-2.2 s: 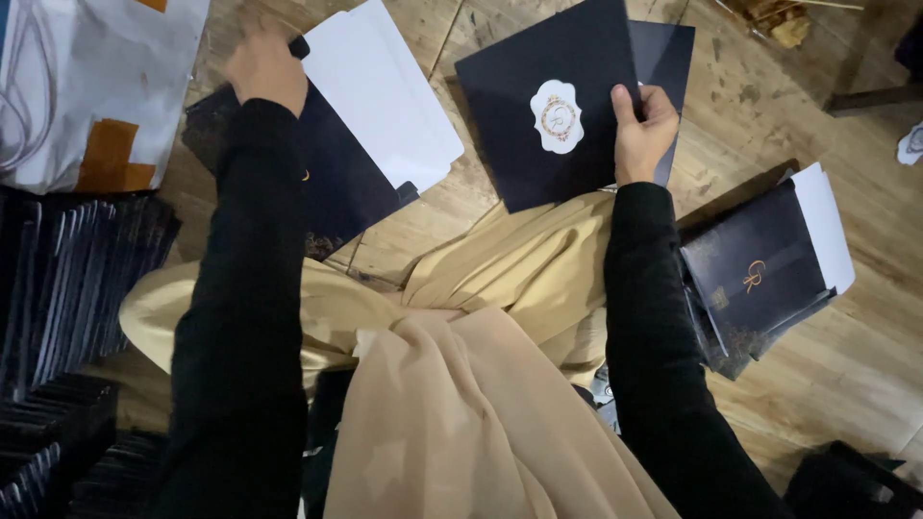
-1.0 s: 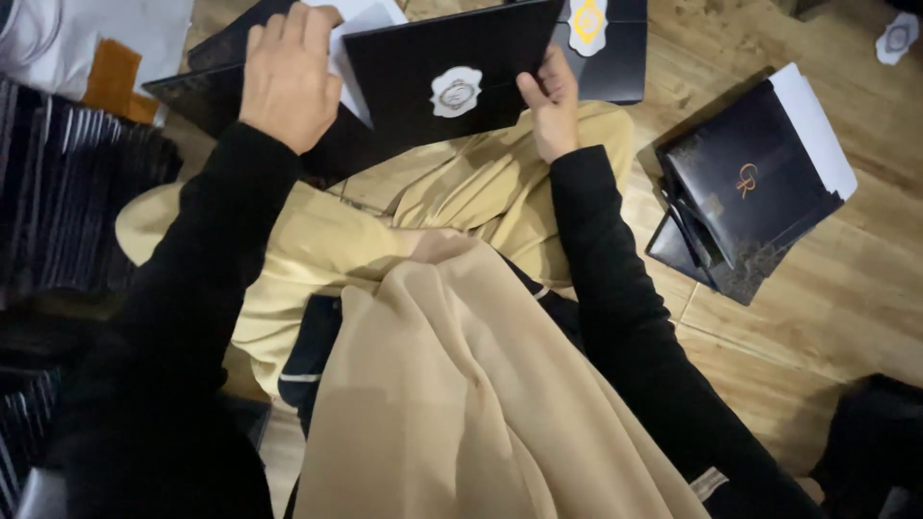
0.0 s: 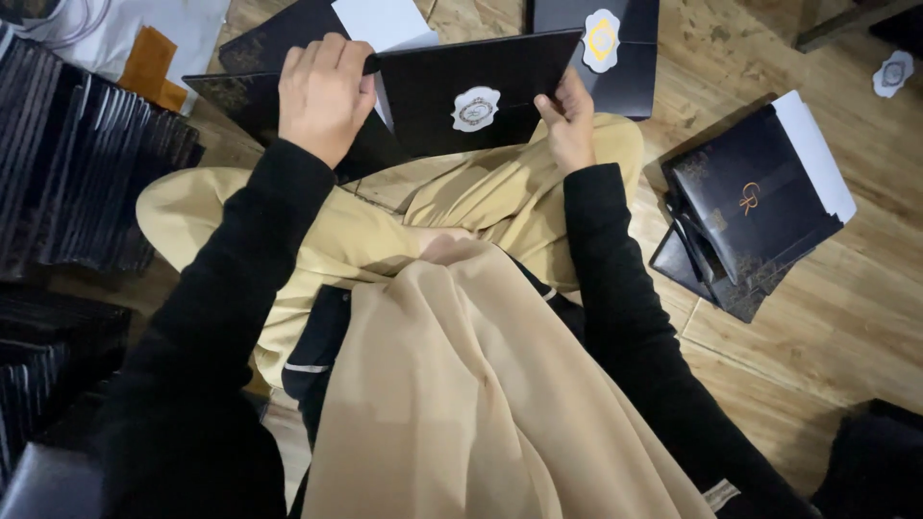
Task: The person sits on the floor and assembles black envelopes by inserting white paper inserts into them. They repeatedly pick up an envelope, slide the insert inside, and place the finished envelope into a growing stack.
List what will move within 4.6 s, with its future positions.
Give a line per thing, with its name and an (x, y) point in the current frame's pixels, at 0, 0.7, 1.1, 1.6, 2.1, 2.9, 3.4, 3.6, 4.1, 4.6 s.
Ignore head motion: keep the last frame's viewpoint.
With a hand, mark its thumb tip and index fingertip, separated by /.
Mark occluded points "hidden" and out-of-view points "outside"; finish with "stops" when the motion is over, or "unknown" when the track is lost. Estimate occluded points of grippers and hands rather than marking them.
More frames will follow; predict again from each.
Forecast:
black invitation card with white label: (473, 95) (491, 97) (490, 102) (487, 103) (485, 97) (480, 101) (475, 104) (473, 106) (478, 111) (471, 113)
black monogrammed envelope with white flap: (274, 112) (276, 127) (290, 122) (294, 117) (292, 112) (296, 118) (299, 129) (302, 135) (309, 130) (320, 133)
left hand: (361, 76)/(364, 58) (384, 84)/(389, 54) (396, 87)/(411, 49) (403, 82)/(418, 52) (408, 79)/(411, 46) (411, 93)/(413, 66) (397, 94)/(387, 75) (377, 98)/(374, 98) (388, 95)/(386, 101) (395, 109)/(395, 102)
right hand: (535, 96)/(547, 54) (552, 95)/(567, 55) (544, 87)/(588, 39) (567, 58)/(522, 57) (567, 53)/(517, 44) (555, 54)/(512, 53) (529, 58)/(520, 64) (525, 61)/(516, 68) (535, 62)/(521, 74) (517, 69)/(512, 79)

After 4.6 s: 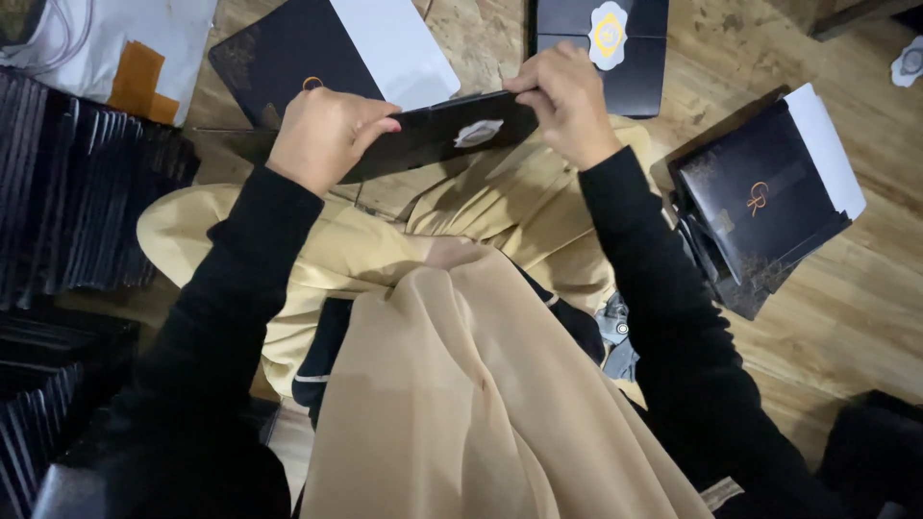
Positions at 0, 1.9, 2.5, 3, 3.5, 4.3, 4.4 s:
black invitation card with white label: (473, 127) hidden hidden (455, 103) (390, 46) (386, 51) (385, 53)
black monogrammed envelope with white flap: (317, 150) (377, 99) (365, 96) (287, 125) (137, 62) (143, 88) (146, 93)
left hand: (394, 122)/(394, 114) (340, 115)/(321, 83) (252, 81)/(304, 62) (362, 107)/(344, 90) (267, 66)/outside (226, 41)/(251, 40) (242, 33)/(258, 48)

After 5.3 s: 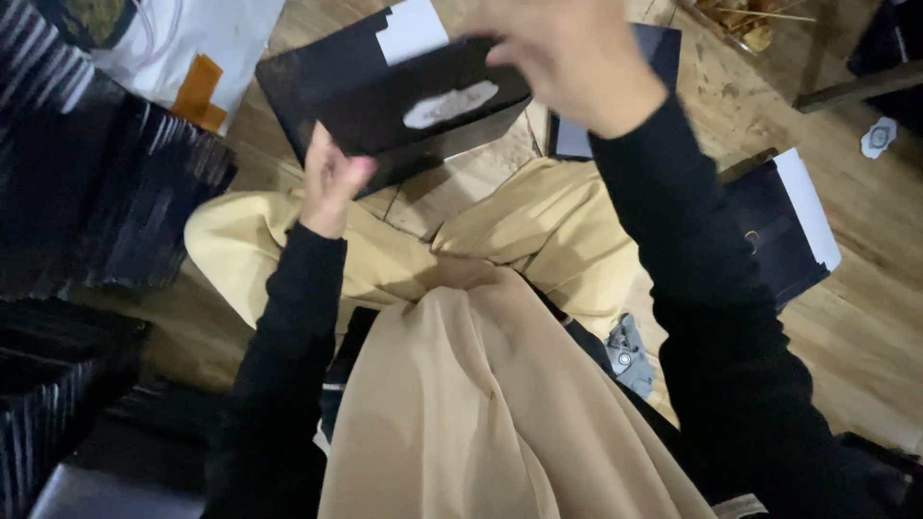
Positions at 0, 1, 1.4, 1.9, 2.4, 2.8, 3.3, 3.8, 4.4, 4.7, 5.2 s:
black invitation card with white label: (433, 98) (439, 132) (434, 127) hidden hidden hidden hidden hidden hidden hidden hidden
black monogrammed envelope with white flap: (425, 141) (417, 123) (442, 119) (453, 124) (702, 133) (756, 219) stops
black invitation card with white label: (642, 72) (642, 72) (642, 72) (642, 72) (642, 72) (642, 72) (618, 87) (586, 60) (590, 52) (598, 58) (592, 61)
black monogrammed envelope with white flap: (346, 65) (346, 65) (346, 65) (346, 65) (346, 65) (346, 65) (346, 65) (346, 65) (414, 61) (435, 64) (495, 117)
left hand: (367, 158)/(345, 89) (383, 106)/(373, 112) (383, 93)/(370, 106) (399, 134)/(390, 115) (429, 72)/(422, 18) (427, 142)/(430, 126) (556, 157)/(529, 142) (477, 145)/(477, 125) (400, 79)/(371, 46) (417, 92)/(384, 64) (387, 95)/(388, 76)
right hand: (498, 35)/(471, 27) (503, 91)/(485, 100) (478, 103)/(478, 117) (537, 107)/(576, 75) (792, 166)/(812, 151) (793, 172)/(804, 158) (633, 106)/(655, 114) (626, 83)/(651, 82) (637, 86)/(646, 93) (645, 89)/(651, 96) (610, 104)/(646, 70)

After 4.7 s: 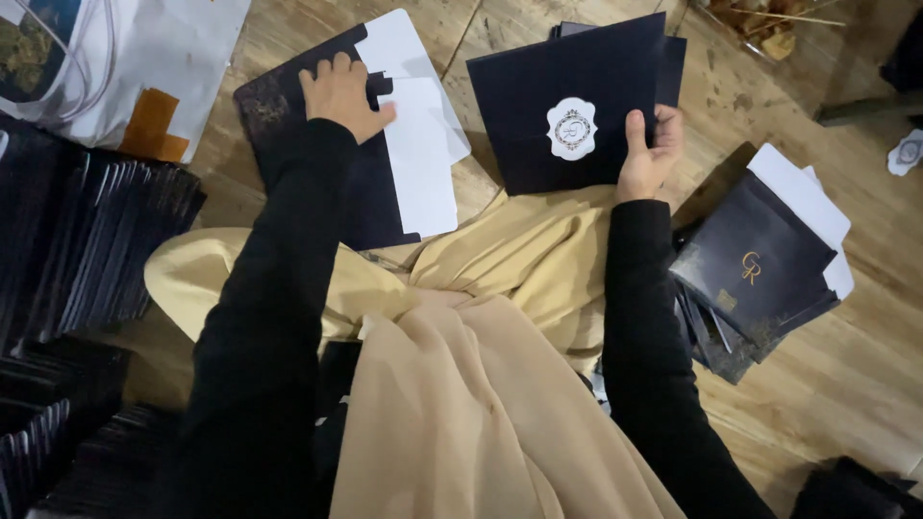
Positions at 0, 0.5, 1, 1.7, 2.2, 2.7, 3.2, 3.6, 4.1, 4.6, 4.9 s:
black invitation card with white label: (568, 108) (554, 96) (467, 182) (459, 189) (453, 181) (427, 154) (359, 200) (361, 205) (363, 200) hidden hidden
black monogrammed envelope with white flap: (349, 159) (334, 180) (264, 222) (255, 242) (264, 219) (339, 216) (372, 222) (344, 212) (395, 171) (425, 178) (766, 190)
left hand: (392, 104)/(356, 72) (349, 122)/(348, 102) (341, 173)/(342, 159) (348, 192)/(346, 178) (397, 185)/(394, 176) (317, 153)/(301, 139) (325, 185)/(287, 155) (333, 188)/(284, 149) (353, 194)/(309, 165) (360, 172)/(338, 149) (338, 153)/(340, 121)
right hand: (638, 113)/(645, 120) (596, 132)/(636, 99) (523, 174)/(538, 142) (525, 177)/(540, 146) (505, 179)/(509, 164) (520, 121)/(531, 114) (379, 145)/(370, 140) (373, 154)/(375, 162) (398, 181)/(390, 184) (501, 194)/(522, 172) (870, 217)/(907, 225)

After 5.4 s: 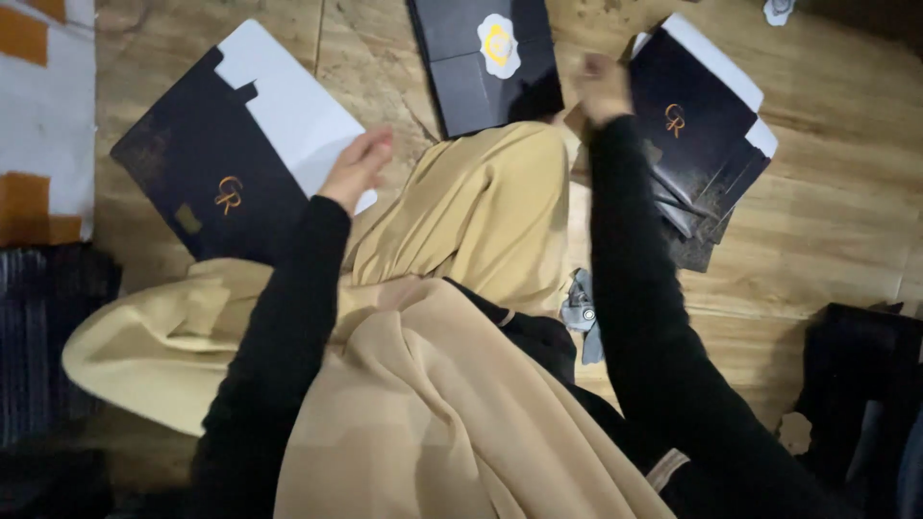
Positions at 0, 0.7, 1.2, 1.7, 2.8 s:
black invitation card with white label: (487, 50) (443, 26) (311, 71) (337, 131) (358, 112)
black monogrammed envelope with white flap: (245, 156) (245, 156) (228, 163) (233, 176) (121, 196)
left hand: (386, 146)/(389, 130) (455, 135)/(430, 131) (254, 214)/(289, 161) (266, 130)/(223, 95) (212, 131)/(228, 93)
right hand: (579, 72)/(575, 63) (492, 9)/outside (396, 67)/(395, 30) (411, 125)/(407, 113) (433, 93)/(435, 55)

